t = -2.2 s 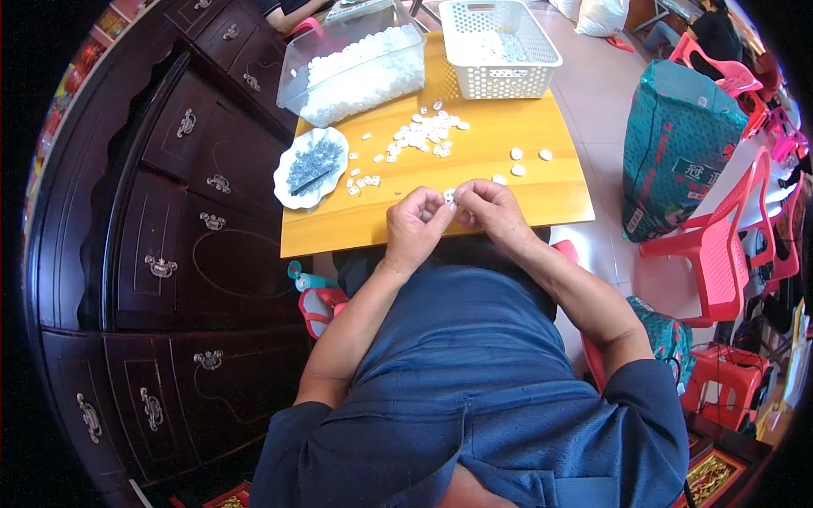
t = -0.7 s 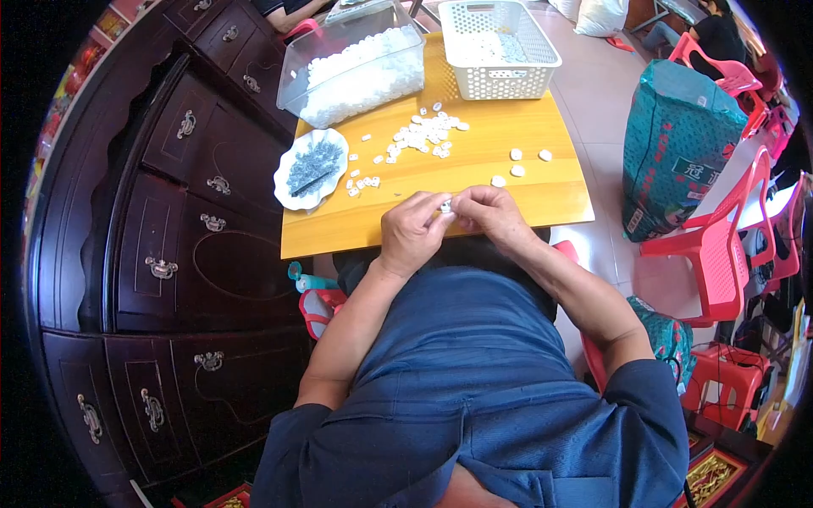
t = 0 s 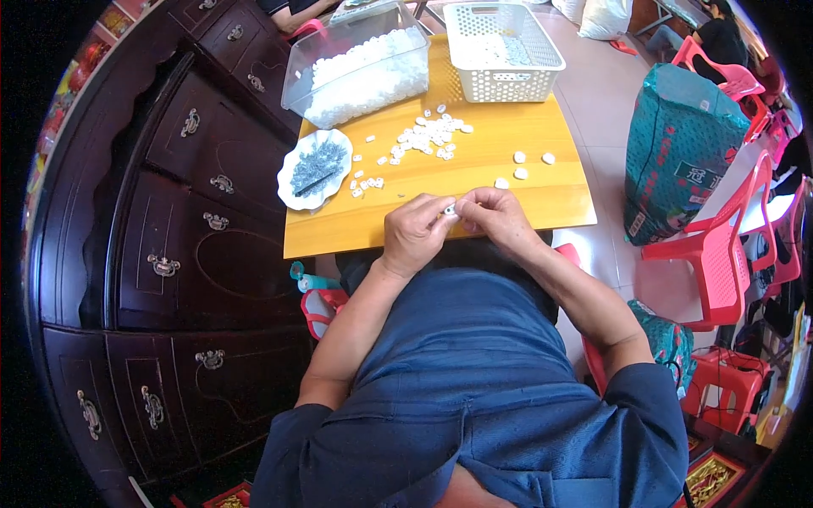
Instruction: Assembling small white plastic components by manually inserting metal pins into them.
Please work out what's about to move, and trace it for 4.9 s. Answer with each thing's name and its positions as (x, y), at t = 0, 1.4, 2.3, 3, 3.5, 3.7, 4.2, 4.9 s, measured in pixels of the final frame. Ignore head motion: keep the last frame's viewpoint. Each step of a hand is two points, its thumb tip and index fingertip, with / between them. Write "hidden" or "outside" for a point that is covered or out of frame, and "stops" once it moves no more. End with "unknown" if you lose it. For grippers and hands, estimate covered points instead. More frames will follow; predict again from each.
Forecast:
round white plastic cap: (450, 210) hidden (543, 182) stops
left hand: (454, 216)/(454, 200) (440, 213)/(441, 187) (432, 210)/(428, 207) (442, 220)/(440, 216) (412, 235)/(413, 236) (403, 243)/(402, 244) (390, 245)/(390, 246) (390, 247)/(390, 249)
right hand: (459, 203)/(458, 212) (530, 170)/(535, 172) (447, 204)/(446, 217) (451, 209)/(452, 224) (425, 202)/(431, 201) (413, 170)/(420, 170) (424, 190)/(428, 189) (422, 219)/(434, 215)

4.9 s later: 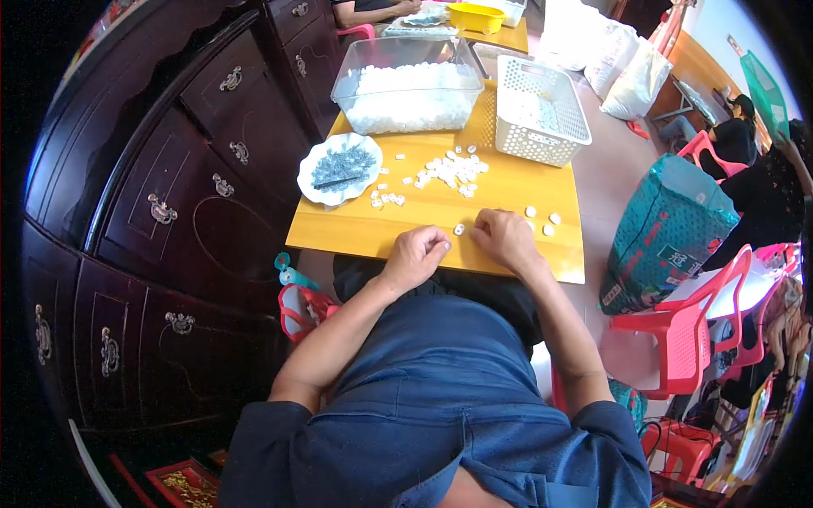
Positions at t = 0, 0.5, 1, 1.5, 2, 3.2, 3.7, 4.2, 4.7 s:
small white plastic insert: hidden (461, 192) (457, 217) (451, 247) (451, 257) (456, 250) (456, 250) (452, 250) (462, 248)
right hand: (476, 228)/(485, 227) (466, 197)/(470, 194) (466, 207)/(472, 208) (456, 248)/(453, 247) (458, 254)/(454, 255) (460, 249)/(461, 250) (458, 251)/(459, 250) (456, 251)/(458, 250) (466, 248)/(466, 247)

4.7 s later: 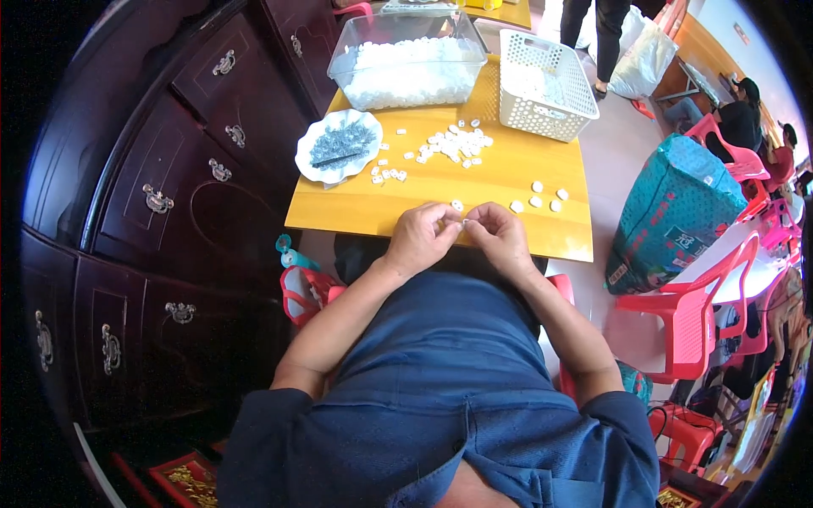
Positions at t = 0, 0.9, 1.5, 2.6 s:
small white plastic insert: (464, 222) (518, 207) (504, 198) (502, 205)
left hand: (456, 224)/(455, 216) (483, 208)/(479, 206) (475, 227)/(481, 224) (463, 221)/(464, 212)
right hand: (468, 223)/(469, 222) (519, 206)/(519, 208) (506, 199)/(506, 199) (505, 204)/(506, 204)

